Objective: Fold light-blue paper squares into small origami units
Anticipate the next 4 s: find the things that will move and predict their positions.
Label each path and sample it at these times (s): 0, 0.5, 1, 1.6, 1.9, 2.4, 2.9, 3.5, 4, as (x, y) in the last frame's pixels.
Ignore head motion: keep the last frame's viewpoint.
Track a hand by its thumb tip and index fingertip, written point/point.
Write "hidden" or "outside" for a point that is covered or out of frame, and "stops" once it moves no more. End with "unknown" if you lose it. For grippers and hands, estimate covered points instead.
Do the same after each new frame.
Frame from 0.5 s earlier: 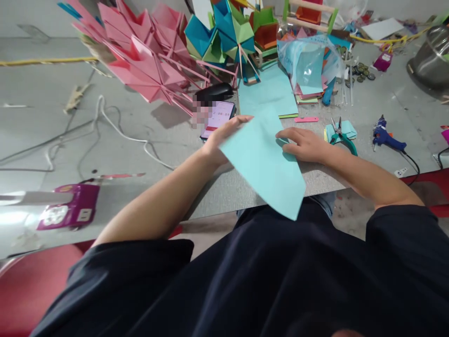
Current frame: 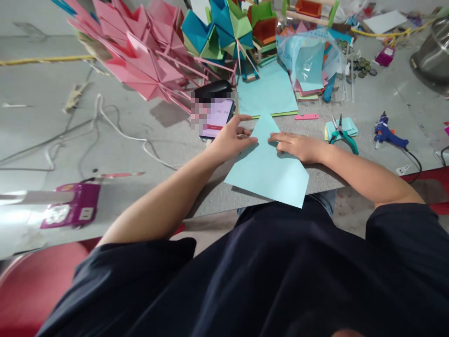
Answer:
light-blue paper sheet: (269, 166) (270, 167) (269, 164) (278, 154) (280, 153) (278, 159) (273, 161) (266, 147) (265, 145)
left hand: (257, 140)/(252, 122) (251, 149)/(251, 134) (255, 146)/(266, 124) (265, 152)/(265, 133) (267, 151)/(266, 131) (269, 154)/(266, 129) (268, 157)/(263, 134) (259, 171)/(267, 155) (251, 155)/(261, 150)
right hand: (280, 154)/(276, 157) (280, 152)/(276, 156) (280, 145)/(273, 148) (306, 150)/(286, 157) (311, 161)/(300, 162) (295, 180)/(283, 169) (298, 160)/(286, 164) (300, 143)/(300, 150) (293, 141)/(294, 146)

